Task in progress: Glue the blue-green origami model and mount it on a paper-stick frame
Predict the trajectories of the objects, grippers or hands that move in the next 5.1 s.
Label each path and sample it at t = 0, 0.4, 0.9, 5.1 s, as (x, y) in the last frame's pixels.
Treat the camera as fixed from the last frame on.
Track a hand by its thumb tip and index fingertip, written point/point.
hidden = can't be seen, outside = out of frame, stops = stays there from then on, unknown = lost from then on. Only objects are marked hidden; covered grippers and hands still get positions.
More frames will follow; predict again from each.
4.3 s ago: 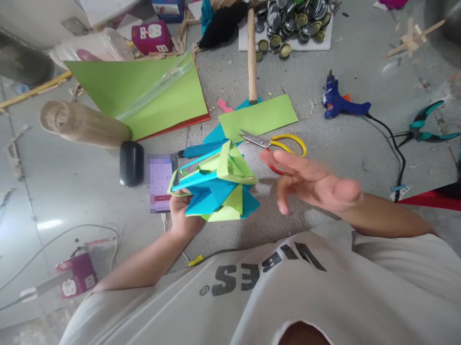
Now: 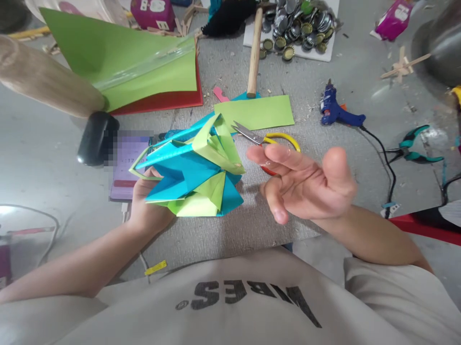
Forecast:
left hand: (168, 166)/(167, 176) (179, 173)/(163, 175) unknown
right hand: (343, 161)/(262, 159) (311, 174)/(247, 176) (342, 169)/(273, 215) (270, 230)/(247, 143)

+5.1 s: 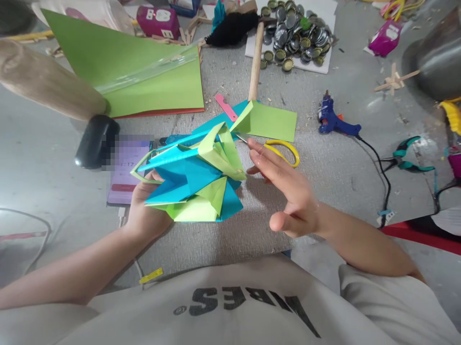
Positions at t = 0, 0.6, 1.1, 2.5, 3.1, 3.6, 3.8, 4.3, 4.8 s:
left hand: (165, 170)/(162, 184) (176, 175)/(162, 179) stops
right hand: (271, 238)/(250, 151) (262, 275)/(246, 163) (274, 270)/(249, 166) (265, 267)/(248, 164) (279, 277)/(244, 177) (270, 206)/(253, 177) (264, 189)/(255, 173) (265, 165)/(264, 167) (260, 165)/(283, 159)

